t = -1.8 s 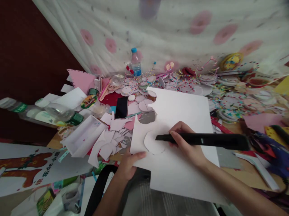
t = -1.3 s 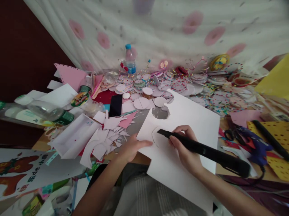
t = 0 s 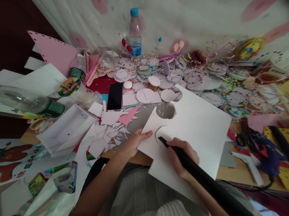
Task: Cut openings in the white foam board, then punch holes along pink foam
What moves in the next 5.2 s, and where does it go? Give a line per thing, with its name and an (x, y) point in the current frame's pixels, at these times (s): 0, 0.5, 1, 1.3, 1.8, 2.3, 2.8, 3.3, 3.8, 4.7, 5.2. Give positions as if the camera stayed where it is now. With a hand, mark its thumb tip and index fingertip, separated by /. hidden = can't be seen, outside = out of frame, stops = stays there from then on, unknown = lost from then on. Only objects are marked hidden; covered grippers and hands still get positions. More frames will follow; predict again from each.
white foam board with cutouts: (185, 141) (182, 146) (183, 144) (183, 144) (184, 146) (186, 147) (187, 148) (185, 151) (185, 153) (182, 154) (181, 152)
black utility knife: (203, 178) (218, 164) (194, 136) (195, 137) (215, 127) (216, 125) (227, 124) (228, 123) (226, 124) (216, 121) (215, 121)
left hand: (155, 131)/(154, 132) (153, 128)/(151, 126) (154, 129)/(151, 119) (154, 128)/(149, 119) (158, 130)/(152, 120) (157, 130)/(151, 118) (160, 126)/(154, 123) (150, 127)/(152, 134) (145, 134)/(150, 134) (159, 151)/(162, 129) (160, 151)/(157, 128)
right hand: (170, 148)/(169, 145) (174, 145)/(175, 142) (164, 129)/(163, 133) (165, 132)/(164, 134) (189, 116)/(184, 121) (192, 114)/(187, 119) (203, 115)/(195, 119) (211, 117)/(202, 120) (205, 119)/(198, 123) (198, 116)/(192, 120) (197, 114)/(192, 119)

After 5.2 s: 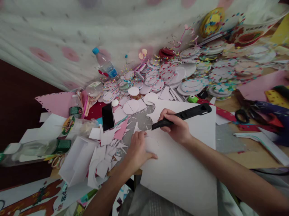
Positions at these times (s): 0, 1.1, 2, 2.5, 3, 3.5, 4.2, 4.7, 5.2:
white foam board with cutouts: (176, 153) (176, 153) (178, 128) (172, 138) (164, 146) stops
black utility knife: (183, 116) (182, 115) (219, 151) (207, 168) (178, 132) (174, 134) (171, 133) (174, 133) (174, 133)
left hand: (156, 157)/(147, 136) (158, 161)/(149, 142) (146, 159)/(140, 148) (150, 159)/(139, 147) (152, 157)/(142, 145) stops
right hand: (165, 115)/(164, 120) (165, 114)/(164, 119) (182, 142)/(180, 139) (167, 159)/(158, 155) (157, 128)/(156, 135) (153, 133)/(153, 137) (152, 133)/(153, 138) (155, 134)/(156, 139) (153, 134)/(155, 139)

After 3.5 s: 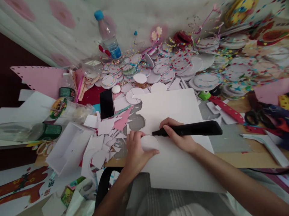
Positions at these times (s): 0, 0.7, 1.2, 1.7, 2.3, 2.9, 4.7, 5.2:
white foam board with cutouts: (172, 140) (172, 140) (172, 140) (172, 140) (172, 140) (172, 140) (167, 129) (167, 130)
black utility knife: (189, 130) (184, 127) (187, 128) (187, 128) (188, 128) (195, 124) hidden hidden
left hand: (155, 150)/(145, 137) (155, 150)/(145, 138) (156, 150)/(145, 138) (155, 150)/(145, 138) (155, 150)/(145, 138) (160, 142)/(147, 137) (161, 150)/(151, 144) (162, 151)/(150, 143)
right hand: (164, 126)/(161, 130) (161, 126)/(161, 131) (164, 127)/(164, 133) (163, 127)/(163, 133) (164, 128)/(166, 134) (171, 118)/(169, 124) unknown

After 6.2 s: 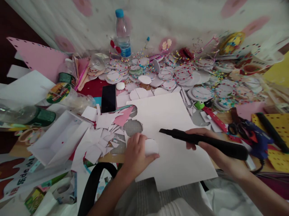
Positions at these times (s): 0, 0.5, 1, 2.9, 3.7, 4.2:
white foam board with cutouts: (166, 139) (159, 119) (160, 128) (154, 118) stops
black utility knife: (205, 142) (203, 140) (186, 136) (178, 135) (181, 139) (196, 135)
left hand: (157, 155)/(148, 142) (153, 143)/(149, 132) (152, 144)/(150, 141) unknown
right hand: (199, 142)/(188, 132) (222, 155)/(202, 129) (187, 142)/(185, 130) (195, 142)/(173, 132) (195, 147)/(176, 132) (201, 141)/(188, 124)

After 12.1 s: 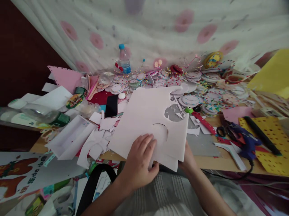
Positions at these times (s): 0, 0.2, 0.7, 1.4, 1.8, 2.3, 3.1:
white foam board with cutouts: (150, 125) (149, 123) (152, 122) (144, 104) (149, 129) (165, 132) (167, 135)
black utility knife: hidden hidden hidden (180, 128) (210, 145) (162, 131) (156, 131)
left hand: (153, 161)/(158, 141) (154, 154)/(158, 137) (151, 156)/(160, 137) (130, 139)/(130, 119) (120, 132)/(114, 125) unknown
right hand: (169, 137)/(165, 137) (168, 136)/(165, 135) (169, 133)/(167, 133) (190, 129)/(172, 122) (211, 139)/(199, 117) (155, 133)/(153, 125) (150, 130)/(147, 125)

